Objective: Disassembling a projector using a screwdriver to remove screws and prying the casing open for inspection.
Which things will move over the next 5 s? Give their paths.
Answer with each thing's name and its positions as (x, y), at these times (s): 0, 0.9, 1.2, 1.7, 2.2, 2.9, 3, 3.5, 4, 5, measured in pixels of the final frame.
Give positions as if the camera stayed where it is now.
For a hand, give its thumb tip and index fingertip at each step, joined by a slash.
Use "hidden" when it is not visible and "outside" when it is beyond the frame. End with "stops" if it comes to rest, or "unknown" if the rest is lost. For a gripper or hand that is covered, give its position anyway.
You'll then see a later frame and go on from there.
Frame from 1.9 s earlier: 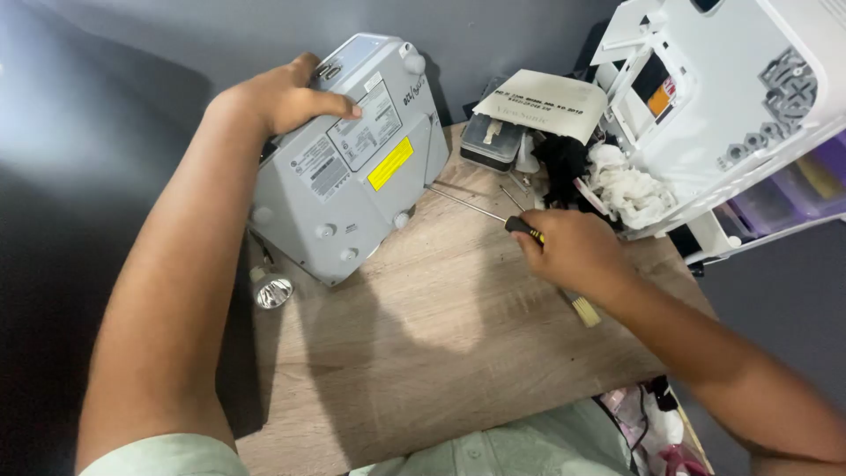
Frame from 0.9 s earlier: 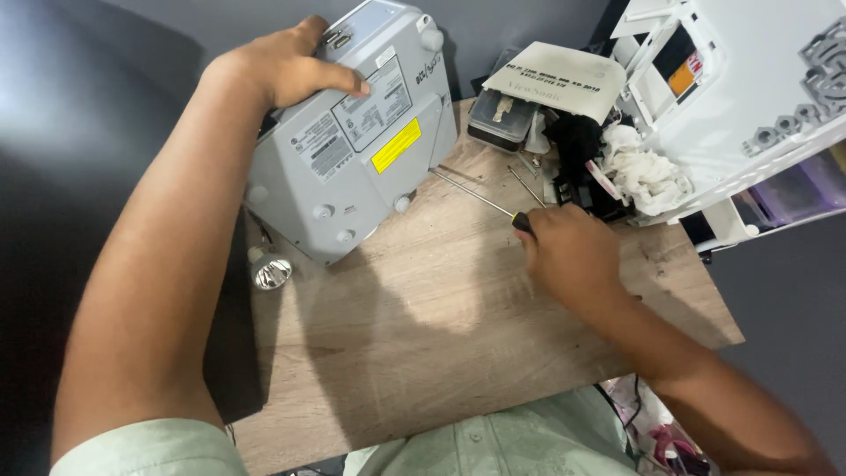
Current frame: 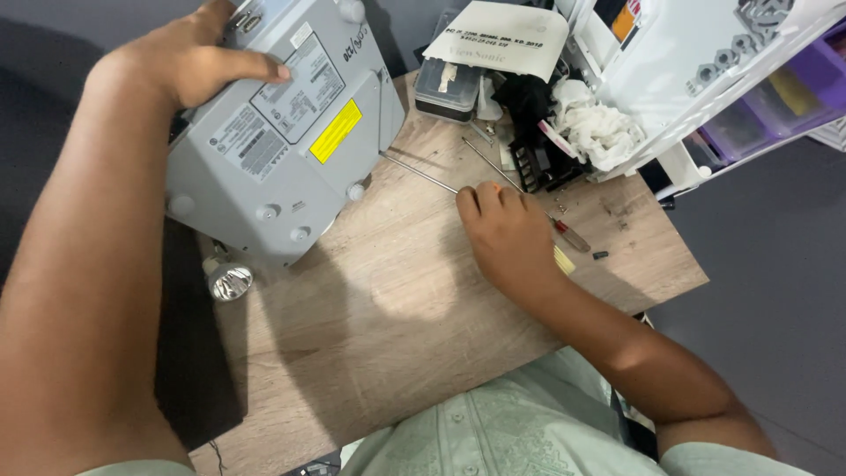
left hand: (282, 74)/(248, 18) (281, 72)/(248, 18) (282, 73)/(259, 40) (288, 73)/(268, 58) (284, 75)/(295, 58) (282, 76)/(271, 25) (283, 76)/(260, 12) (279, 71)/(265, 26) (275, 74)/(266, 24) (280, 72)/(274, 41)
right hand: (491, 204)/(478, 203) (472, 211)/(509, 182) (479, 202)/(508, 208) (471, 215)/(493, 192) (481, 200)/(503, 204) (485, 210)/(492, 194) (499, 184)/(491, 196) (508, 200)/(485, 185) (500, 216)/(506, 200) (491, 222)/(511, 194)

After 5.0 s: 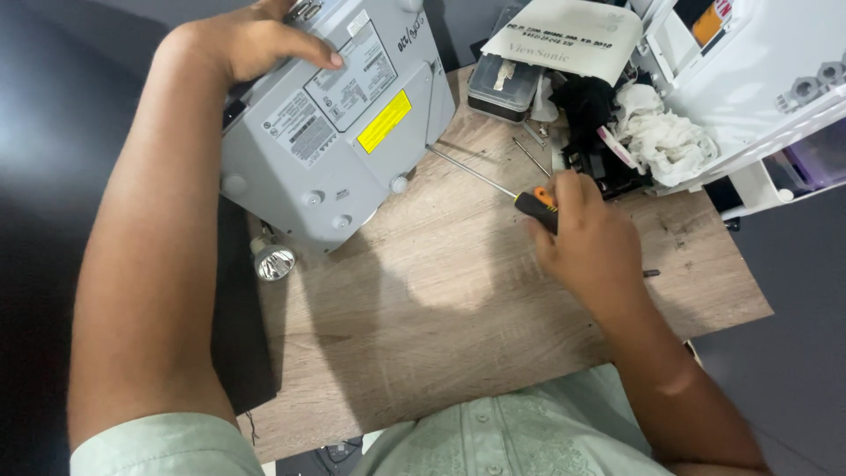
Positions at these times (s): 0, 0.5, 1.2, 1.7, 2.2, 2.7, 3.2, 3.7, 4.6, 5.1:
white and grey projector: (338, 122) (340, 123) (350, 131) (384, 226) (360, 224) (363, 204) (366, 149) (380, 135) (360, 117) (361, 115)
long screwdriver with black and yellow handle: (505, 190) (517, 202) (575, 253) (593, 282) (587, 275) (577, 267) (556, 261) (521, 259) stops
left hand: (332, 62)/(330, 31) (335, 68)/(336, 43) (372, 139)/(352, 43) (403, 279)/(448, 193) (392, 313)/(400, 218) (392, 265)/(392, 145) (394, 206)/(404, 78) (410, 155)/(369, 122) (395, 125)/(351, 74) (403, 127)/(372, 51)
right hand: (531, 228)/(556, 200) (546, 227)/(563, 224) (620, 290)/(629, 285) (632, 311)/(641, 295) (631, 313)/(642, 295) (619, 304)/(632, 286) (594, 295)/(610, 282) (541, 287)/(555, 277) (608, 220)/(599, 212) (651, 215)/(639, 211)

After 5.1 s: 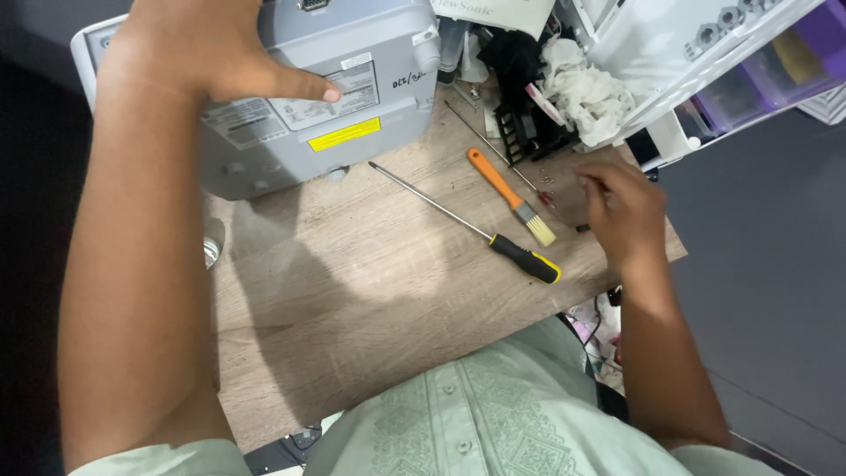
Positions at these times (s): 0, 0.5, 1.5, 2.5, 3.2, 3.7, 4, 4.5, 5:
white and grey projector: (278, 86) (286, 79) (275, 79) (275, 82) (276, 87) (286, 127) (292, 155) (333, 244) (333, 247)
long screwdriver with black and yellow handle: (469, 225) (474, 229) (473, 210) (459, 206) (460, 205) (536, 237) (590, 203) (528, 125) (403, 94)
left hand: (328, 99)/(281, 9) (333, 77)/outside (305, 29)/outside (317, 37)/outside (321, 37)/outside unknown
right hand: (587, 176)/(575, 173) (515, 266)/(509, 243) (506, 245)/(504, 221) (478, 239)/(497, 239) (476, 235)/(503, 233) (569, 277)/(579, 276) (549, 248)/(553, 254) (495, 181)/(498, 139) (432, 147)/(433, 142)

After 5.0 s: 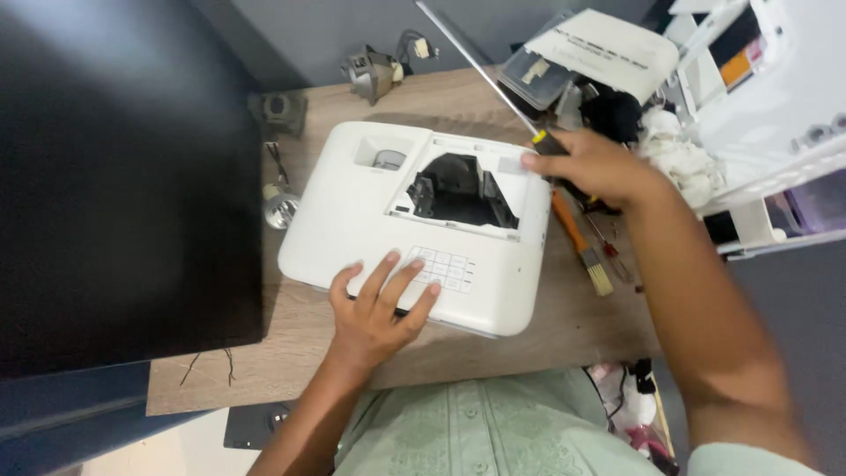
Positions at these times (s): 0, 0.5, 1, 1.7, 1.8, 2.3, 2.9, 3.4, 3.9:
white and grey projector: (416, 225) (414, 216) (409, 160) (419, 142) (421, 144) (424, 167) (410, 206) (408, 217) (417, 217)
long screwdriver with black and yellow handle: (516, 112) (556, 114) (570, 176) (542, 212) (533, 191) (543, 296) stops
left hand: (422, 300)/(440, 287) (423, 291)/(434, 273) (424, 252)/(398, 180) (426, 234)/(376, 166) (431, 235)/(382, 173) (443, 255)/(420, 211) (430, 277)/(446, 256) (438, 286)/(457, 265) (274, 225)/(281, 218)
right hand: (527, 162)/(526, 161) (540, 166)/(539, 148) (578, 250)/(571, 206) (527, 254)/(524, 225) (526, 243)/(508, 217) (569, 235)/(555, 223) (630, 248)/(614, 235) (532, 210)/(540, 179) (497, 177)/(532, 130)

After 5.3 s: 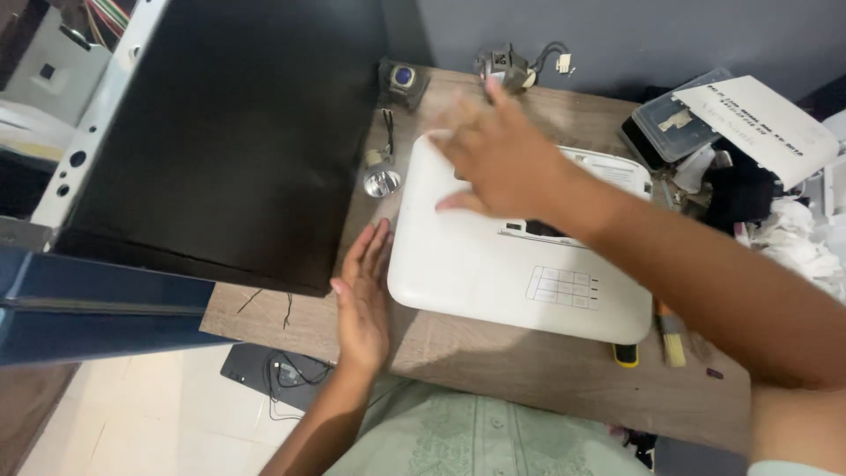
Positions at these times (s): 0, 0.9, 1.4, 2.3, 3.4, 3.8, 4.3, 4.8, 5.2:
left hand: (331, 283)/(372, 226) (418, 270)/(387, 216) (423, 272)/(391, 217) (549, 359)/(492, 249) (608, 321)/(612, 312) (616, 330)/(621, 327) (539, 273)/(538, 244) (496, 191)/(430, 149) (484, 181)/(423, 149)
right hand: (433, 222)/(412, 150) (409, 201)/(412, 201) (411, 198)/(411, 190) (356, 176)/(366, 176) (462, 175)/(443, 179) (472, 179)/(451, 180) (533, 155)/(524, 134) (603, 217)/(644, 165) (601, 210)/(642, 162)

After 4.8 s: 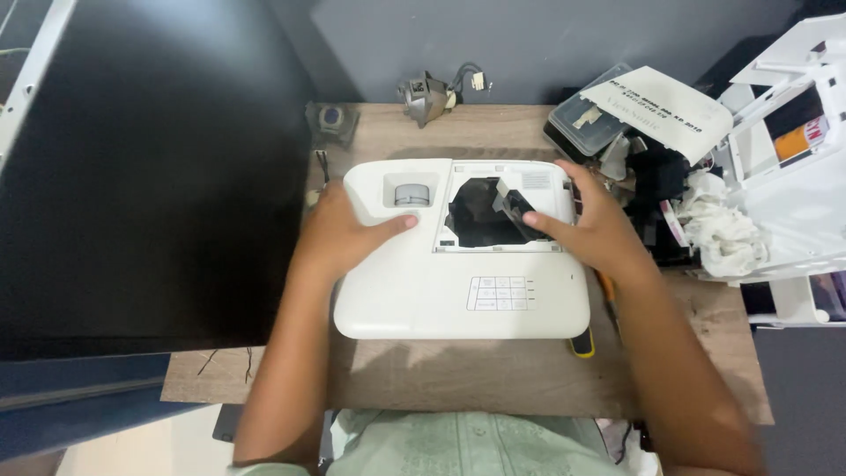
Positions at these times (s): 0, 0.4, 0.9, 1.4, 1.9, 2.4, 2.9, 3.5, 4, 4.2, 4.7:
white and grey projector: (461, 249) (462, 247) (466, 256) (476, 211) (481, 225) (480, 250) (475, 264) (484, 261) (469, 254) (478, 252) (488, 252)
left hand: (420, 216)/(358, 185) (410, 207)/(352, 186) (374, 174)/(372, 169) (357, 184)/(351, 122) (406, 262)/(359, 159) (405, 303)/(392, 193) (417, 202)/(424, 195) (407, 201)/(409, 189) (492, 261)/(446, 202) (511, 309)/(442, 196) (507, 318)/(428, 202)
right hand: (528, 222)/(560, 166) (530, 215)/(559, 164) (539, 226)/(576, 170) (554, 206)/(627, 160) (549, 256)/(622, 222) (563, 266)/(578, 208) (463, 209)/(468, 194) (450, 209)/(434, 186) (508, 211)/(501, 204) (500, 224)/(508, 211) (470, 325)/(493, 206)

